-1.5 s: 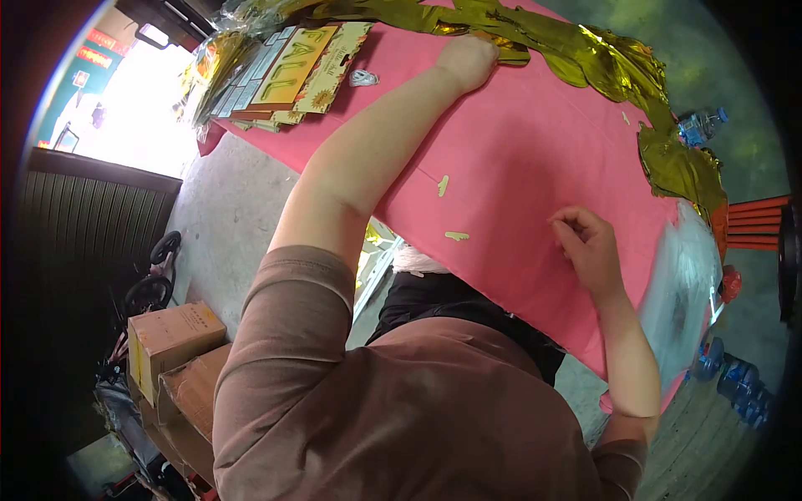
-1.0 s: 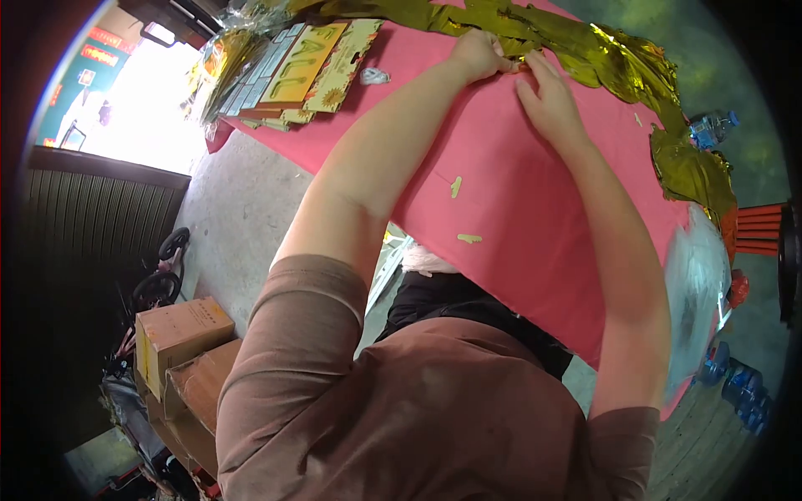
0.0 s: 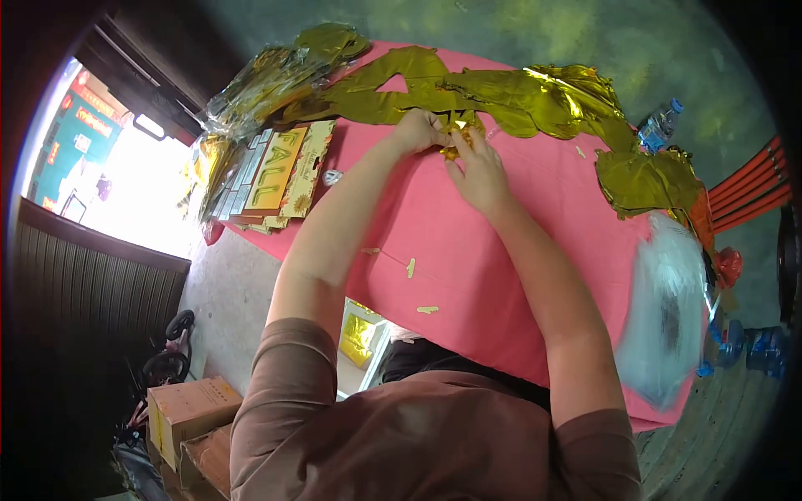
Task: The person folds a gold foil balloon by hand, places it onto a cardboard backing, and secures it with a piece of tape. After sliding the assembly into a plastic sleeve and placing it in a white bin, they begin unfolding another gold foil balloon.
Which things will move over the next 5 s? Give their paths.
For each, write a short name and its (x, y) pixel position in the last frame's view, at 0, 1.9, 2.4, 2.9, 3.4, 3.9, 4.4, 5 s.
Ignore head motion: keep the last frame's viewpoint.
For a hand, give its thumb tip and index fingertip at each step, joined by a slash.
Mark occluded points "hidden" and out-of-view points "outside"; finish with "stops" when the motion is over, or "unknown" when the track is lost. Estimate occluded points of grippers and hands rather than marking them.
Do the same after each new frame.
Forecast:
gold foil letter A balloon: (399, 100) (492, 206) (523, 249) (514, 263) (503, 256) stops
left hand: (451, 142)/(436, 138) (609, 293)/(600, 279) (483, 264)/(494, 220) (488, 230)/(491, 201) (487, 179)/(491, 157) (491, 190)/(494, 171) stops
right hand: (450, 160)/(459, 130) (564, 167)/(555, 168) (564, 229)/(567, 209) (560, 222)/(567, 226) (544, 131)/(548, 126) (556, 133)/(560, 135) (554, 137)/(558, 141) (500, 115)/(504, 105)

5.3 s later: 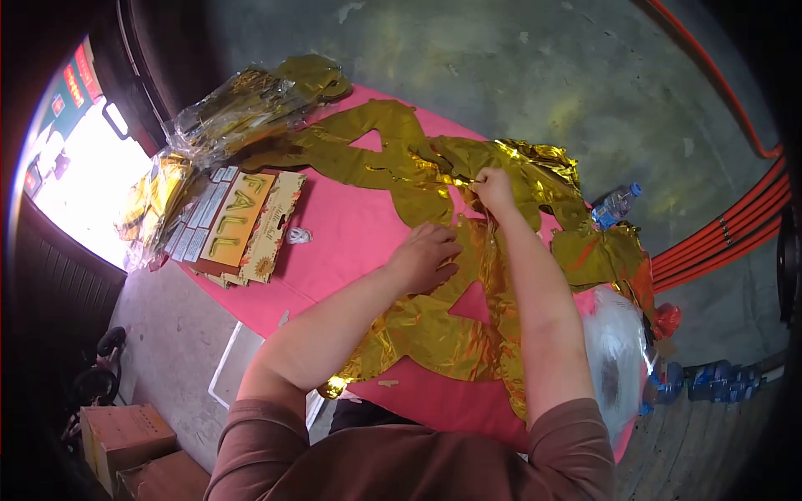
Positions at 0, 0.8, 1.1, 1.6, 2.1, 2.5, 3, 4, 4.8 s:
gold foil letter A balloon: (459, 331) (458, 332) (460, 331) (460, 332) (462, 332) (461, 331) (461, 330) (454, 336) (509, 351)
gold foil letter L balloon: (482, 163) (482, 162) (476, 162) (478, 161) (488, 165) (509, 174) (543, 161) (581, 313) (494, 354)
left hand: (452, 268)/(457, 250) (452, 268)/(457, 250) (452, 268)/(457, 249) (452, 268)/(457, 250) (451, 267)/(456, 250) (453, 269)/(457, 252) (451, 267)/(456, 250) (463, 259)/(463, 243) (498, 281)/(498, 272)
right hand: (468, 181)/(479, 185) (453, 177)/(459, 177) (449, 174)/(465, 179) (465, 164)/(465, 179) (472, 162)/(473, 171) (509, 143)/(508, 150) (559, 136)/(566, 141) (543, 346)/(534, 336) (495, 424)/(495, 389)

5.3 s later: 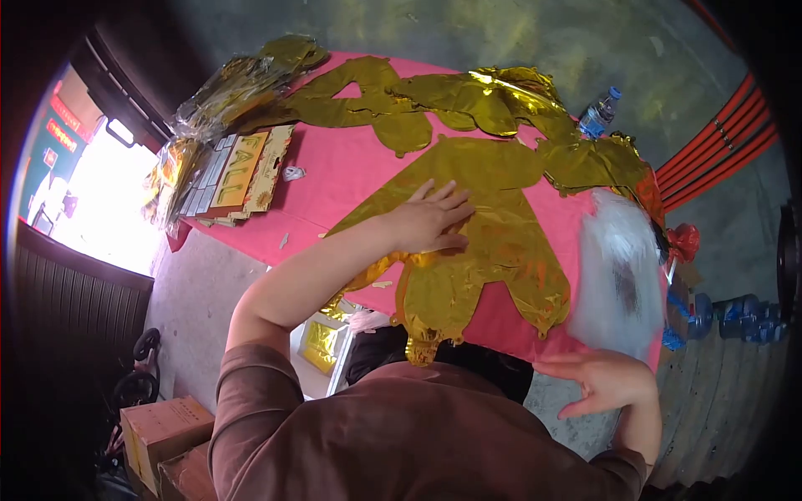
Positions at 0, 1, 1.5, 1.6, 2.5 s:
right hand: (562, 404)/(545, 370) (431, 246)/(438, 205) (429, 255)/(434, 210) unknown

